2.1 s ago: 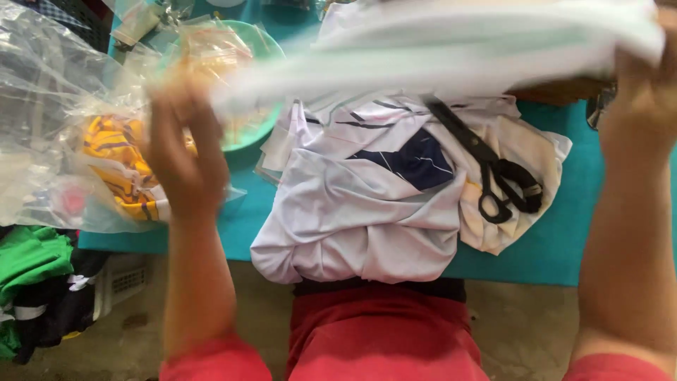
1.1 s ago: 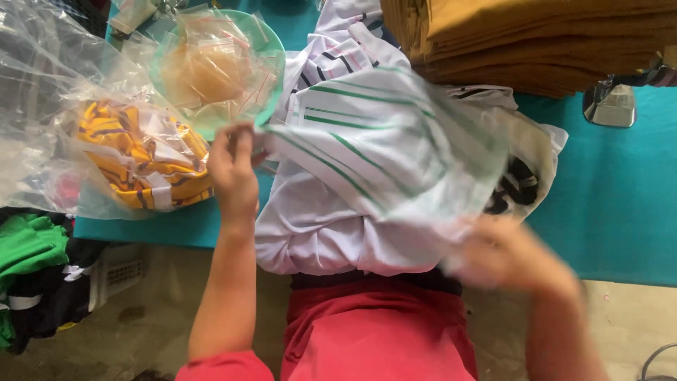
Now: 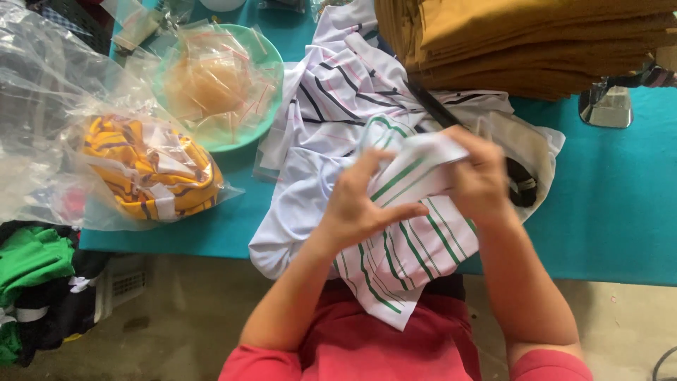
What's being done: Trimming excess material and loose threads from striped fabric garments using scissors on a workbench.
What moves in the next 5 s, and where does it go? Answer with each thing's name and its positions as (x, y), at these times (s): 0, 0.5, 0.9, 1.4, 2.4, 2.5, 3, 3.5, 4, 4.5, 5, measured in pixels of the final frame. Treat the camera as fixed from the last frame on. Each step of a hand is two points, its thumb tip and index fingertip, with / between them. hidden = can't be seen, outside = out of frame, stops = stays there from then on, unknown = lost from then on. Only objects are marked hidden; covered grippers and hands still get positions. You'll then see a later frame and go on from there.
white garment with green stripes: (407, 217) (545, 202) (494, 155) (392, 176) (406, 208) (403, 209) (353, 65) (331, 78) (354, 106) stops
large black scissors: (468, 129) (468, 129) (468, 129) (468, 129) (468, 129) (468, 129) (468, 129) (468, 129) (468, 129) (482, 169) (481, 172)
left hand: (421, 206)/(394, 160) (402, 259)/(403, 243) (437, 254)/(449, 215) (315, 184)/(351, 158) (363, 238)/(354, 225) (354, 259)/(350, 241) (254, 69)/(266, 42) (293, 134)/(289, 117) (345, 196)/(329, 175) (341, 200)/(347, 187) (342, 200)/(349, 188)
right hand: (447, 147)/(427, 157) (664, 70)/(652, 67) (511, 28)/(516, 36) (466, 130)/(470, 138) (520, 223)/(500, 225) (497, 244)/(491, 215) (433, 108)/(415, 56) (451, 72)/(439, 31) (469, 134)/(461, 107) (480, 184)/(493, 158) (489, 198)/(500, 156)

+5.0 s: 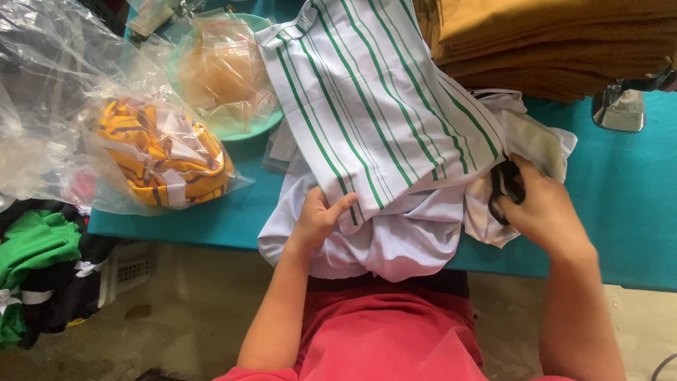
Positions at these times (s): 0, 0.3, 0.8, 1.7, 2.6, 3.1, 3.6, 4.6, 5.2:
large black scissors: (501, 171) (525, 221) (606, 216) (417, 166) (384, 175) (378, 170) (400, 160) (495, 126) (509, 120)
left hand: (355, 196)/(361, 185) (355, 197)/(360, 182) (337, 211)/(341, 203) (357, 97)/(358, 86) (377, 122)/(390, 131) (364, 117)/(375, 131) (402, 115)/(410, 139) (339, 190)/(331, 194) (336, 193)/(344, 191)
right hand: (501, 200)/(512, 159) (534, 241)/(536, 203) (581, 268)/(634, 227) (424, 207)/(423, 172) (409, 242)/(402, 205) (421, 215)/(424, 184) (432, 223)/(411, 187) (498, 171)/(517, 138) (504, 178)/(529, 141)

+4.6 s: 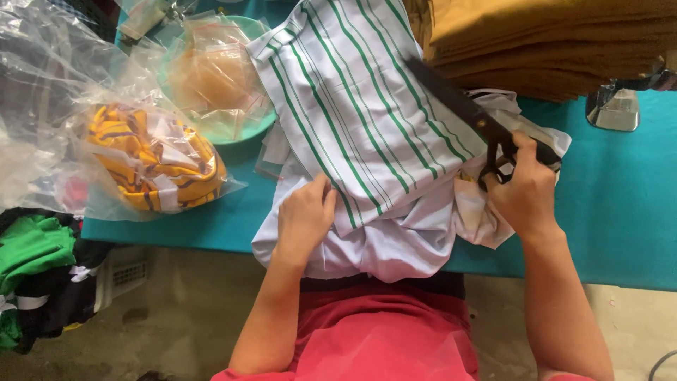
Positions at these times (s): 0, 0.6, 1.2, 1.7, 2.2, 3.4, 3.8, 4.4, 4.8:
white garment with green stripes: (358, 106) (361, 109) (358, 114) (364, 122) (369, 116) (356, 106) (363, 91) (369, 105) (369, 108)
large black scissors: (487, 127) (500, 120) (485, 133) (487, 130) (484, 132) (475, 133) (551, 49) (558, 157) (433, 227)
left hand: (333, 192)/(325, 196) (330, 195)/(338, 192) (346, 205)/(341, 189) (339, 205)/(324, 174) (338, 201)/(323, 167) (336, 189)/(336, 177) (334, 139)/(339, 118) (353, 187)/(306, 141) (360, 189)/(366, 166)
right hand: (492, 172)/(511, 138) (498, 178)/(523, 142) (476, 172)/(505, 142) (473, 174)/(505, 144) (475, 175)/(504, 142) (476, 171)/(497, 141) (530, 110)/(570, 68) (516, 227)/(530, 191) (472, 290)/(427, 244)

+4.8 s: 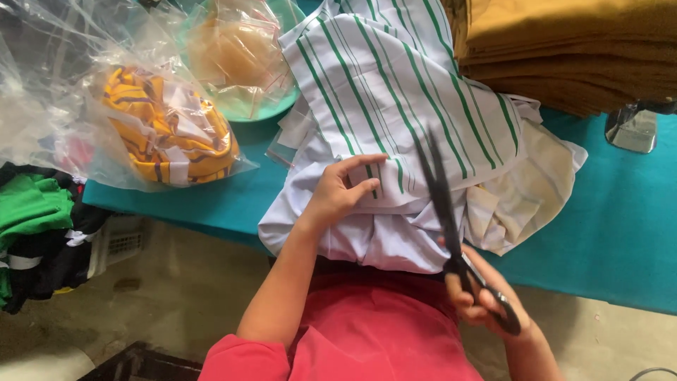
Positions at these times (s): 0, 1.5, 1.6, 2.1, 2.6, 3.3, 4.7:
white garment with green stripes: (400, 101) (399, 110) (400, 110) (400, 113) (399, 112) (406, 76) (368, 27)
large black scissors: (450, 228) (399, 250) (399, 250) (398, 248) (398, 248) (422, 198) (373, 111)
left hand: (377, 182)/(386, 160) (382, 211)/(374, 161) (382, 212)/(375, 161) (382, 214)/(375, 161) (384, 216)/(375, 160) (391, 117)/(394, 72) (342, 68)/(325, 15)
right hand: (485, 294)/(440, 244) (425, 324)/(397, 273) (423, 323)/(396, 273) (408, 320)/(396, 274) (401, 317)/(396, 269) (441, 280)/(422, 223) (412, 172)/(377, 137)

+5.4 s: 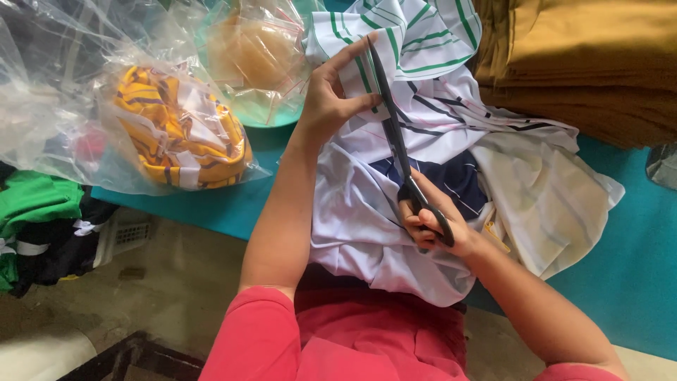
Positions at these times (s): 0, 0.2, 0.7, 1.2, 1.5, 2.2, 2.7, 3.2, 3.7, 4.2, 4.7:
left hand: (384, 97)/(366, 29) (383, 94)/(377, 46) (376, 75)/(333, 11) (323, 51)/(330, 46) (322, 52)/(328, 86) (366, 64)/(358, 59) (346, 54)/(337, 81) (367, 65)/(319, 22) (366, 76)/(358, 38) (376, 97)/(371, 44) (374, 84)/(370, 40)
right hand: (423, 213)/(397, 164) (428, 210)/(400, 164) (429, 209)/(398, 164) (428, 208)/(399, 163) (429, 206)/(399, 162) (428, 211)/(399, 163) (429, 206)/(399, 161) (431, 211)/(399, 166) (448, 212)/(402, 169) (438, 216)/(400, 170) (438, 217)/(402, 168)

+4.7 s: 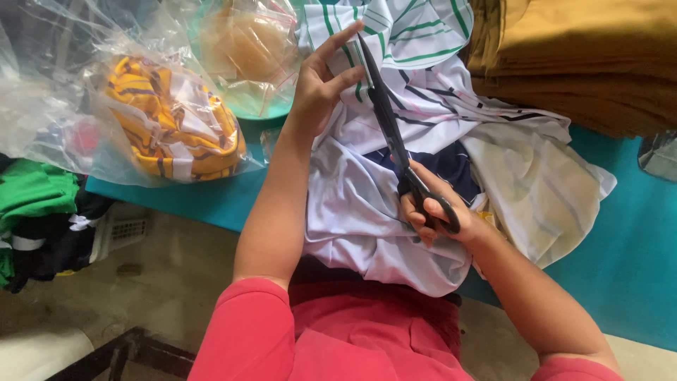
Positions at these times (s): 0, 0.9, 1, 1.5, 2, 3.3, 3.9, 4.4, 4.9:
left hand: (366, 72)/(361, 28) (373, 81)/(357, 23) (376, 85)/(357, 23) (383, 91)/(360, 21) (380, 92)/(359, 22) (385, 100)/(362, 22) (387, 107)/(362, 21) (357, 61)/(350, 23) (374, 88)/(359, 22)
right hand: (429, 203)/(394, 157) (428, 202)/(395, 155) (427, 202)/(395, 154) (421, 204)/(392, 156) (422, 205)/(392, 157) (407, 202)/(395, 155) (405, 201)/(395, 162) (408, 203)/(395, 161) (416, 208)/(392, 162)

